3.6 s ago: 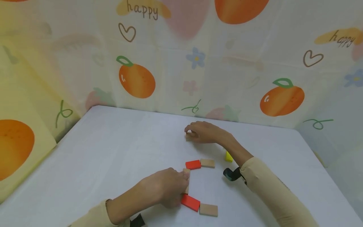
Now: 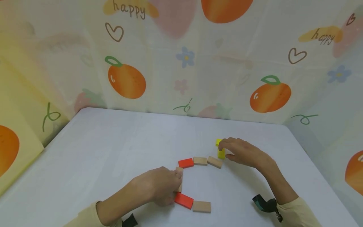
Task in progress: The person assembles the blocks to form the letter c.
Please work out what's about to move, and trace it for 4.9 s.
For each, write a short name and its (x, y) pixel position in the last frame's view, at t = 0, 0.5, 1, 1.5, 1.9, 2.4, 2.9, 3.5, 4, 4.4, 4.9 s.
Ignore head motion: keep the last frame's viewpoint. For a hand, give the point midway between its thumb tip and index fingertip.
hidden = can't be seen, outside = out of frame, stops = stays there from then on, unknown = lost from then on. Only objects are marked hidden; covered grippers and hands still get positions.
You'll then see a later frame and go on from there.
yellow rectangular block: (222, 154) (224, 155) (233, 159) (223, 197) (221, 206) stops
right hand: (220, 155) (221, 157) (228, 161) (218, 199) (217, 208) (218, 206) (217, 208) (218, 208) (219, 209) (218, 209) (216, 209)

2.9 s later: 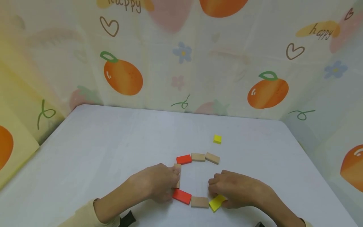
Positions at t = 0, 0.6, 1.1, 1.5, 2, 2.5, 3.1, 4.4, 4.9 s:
right hand: (214, 204) (215, 204) (216, 205) (215, 205) (213, 205) (209, 178) (215, 145) (213, 142) (216, 144)

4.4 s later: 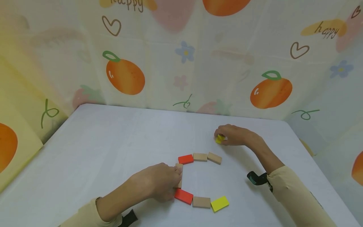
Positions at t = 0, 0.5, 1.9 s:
small yellow square block: (220, 139) (222, 141) (229, 190)
right hand: (215, 142) (218, 144) (225, 194)

